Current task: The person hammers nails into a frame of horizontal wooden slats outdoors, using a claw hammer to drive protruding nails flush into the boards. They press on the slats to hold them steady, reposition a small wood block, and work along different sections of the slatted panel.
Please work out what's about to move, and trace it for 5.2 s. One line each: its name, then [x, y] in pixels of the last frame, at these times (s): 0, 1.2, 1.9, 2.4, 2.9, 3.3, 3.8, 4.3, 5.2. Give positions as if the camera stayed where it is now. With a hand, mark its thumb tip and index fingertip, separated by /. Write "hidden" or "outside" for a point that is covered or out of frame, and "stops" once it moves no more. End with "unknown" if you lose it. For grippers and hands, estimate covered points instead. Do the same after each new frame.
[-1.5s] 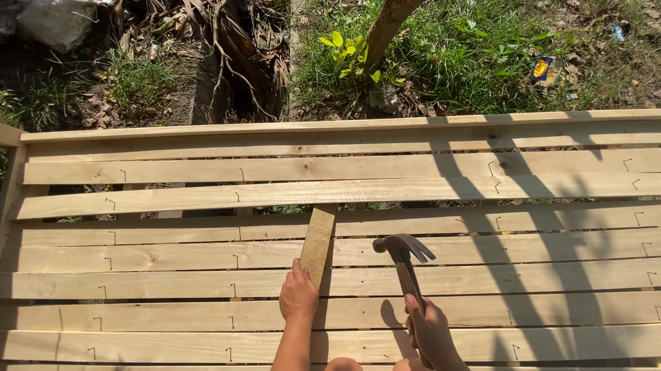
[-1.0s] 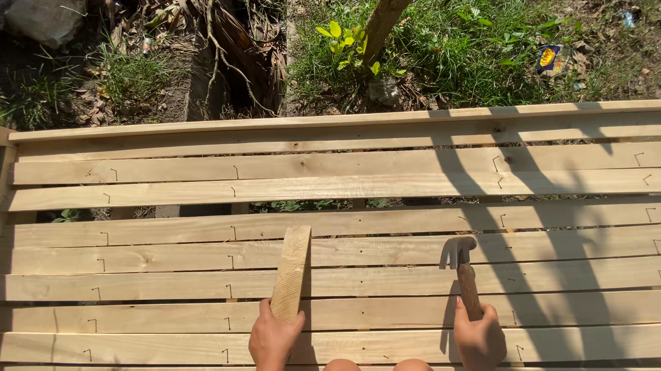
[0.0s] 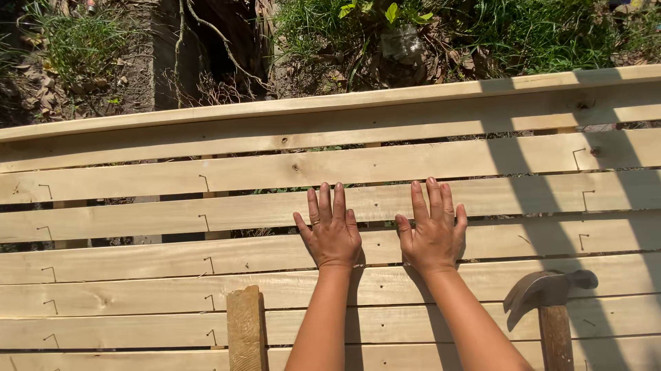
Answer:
claw hammer with wooden handle: [554, 325] [554, 325] [554, 325] [554, 325] [554, 325] [554, 325] [517, 290] [457, 258] [429, 270]
left hand: [351, 204]/[338, 175] [351, 202]/[338, 175] [351, 210]/[339, 184] [352, 214]/[342, 191] [355, 214]/[343, 191] [353, 211]/[343, 189] [352, 208]/[343, 184] [351, 211]/[345, 185] [352, 214]/[338, 185]
right hand: [396, 211]/[414, 177] [391, 222]/[405, 176] [388, 226]/[405, 182] [389, 228]/[405, 186] [389, 227]/[403, 185] [471, 264]/[507, 239] [493, 310]/[496, 290] [452, 284]/[446, 275] [417, 273]/[425, 266]

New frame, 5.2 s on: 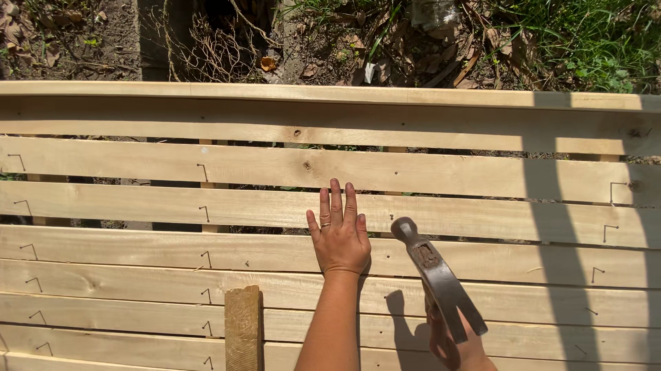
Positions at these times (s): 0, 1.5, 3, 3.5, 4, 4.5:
claw hammer with wooden handle: [438, 289] [528, 286] [524, 294] stops
small wood block: [243, 333] [243, 333] [291, 306] [309, 313] [316, 297] [329, 311]
left hand: [361, 216]/[350, 183] [318, 278]/[292, 253] [337, 290]/[300, 274] [329, 338]/[290, 308] [350, 303]/[329, 301] [354, 335]/[315, 314]
right hand: [424, 289]/[431, 279] [499, 282]/[536, 282] [391, 282]/[407, 252] stops

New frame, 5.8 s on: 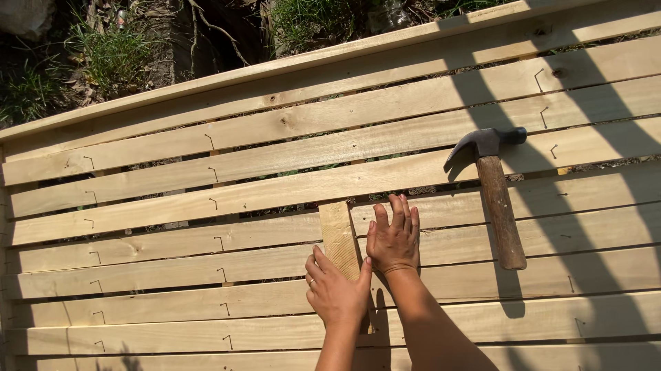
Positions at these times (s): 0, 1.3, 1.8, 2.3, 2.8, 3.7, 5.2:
claw hammer with wooden handle: [496, 194] [492, 167] [433, 105] [438, 108] [438, 108] [438, 108] [395, 191]
small wood block: [343, 258] [257, 278] stops
left hand: [364, 258]/[313, 247] [346, 169]/[331, 148] [346, 182]/[335, 161] [343, 175]/[337, 168] [344, 182]/[340, 175] [341, 180]/[339, 174] [343, 164]/[326, 132]
right hand: [372, 220]/[377, 200] [475, 176]/[510, 166] [420, 136]/[429, 116] [378, 166]/[386, 156] [386, 170]/[391, 163] [388, 168]/[392, 164] [421, 221]/[426, 219]

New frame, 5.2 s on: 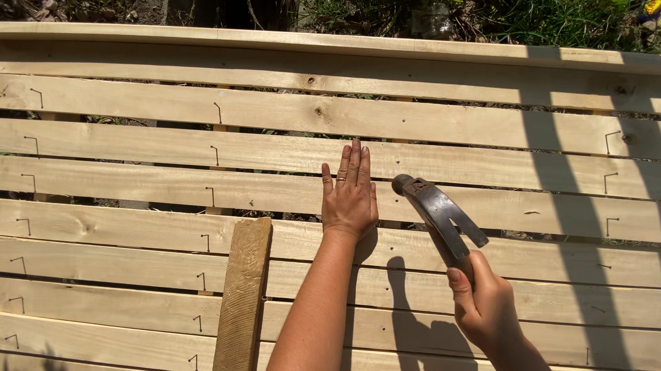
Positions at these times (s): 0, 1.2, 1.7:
claw hammer with wooden handle: [446, 237] [438, 228] [465, 158]
left hand: [371, 181]/[363, 141] [357, 184]/[354, 143] [360, 177]/[351, 142]
right hand: [454, 269]/[455, 265] [450, 257]/[450, 262] [467, 196]/[466, 209]

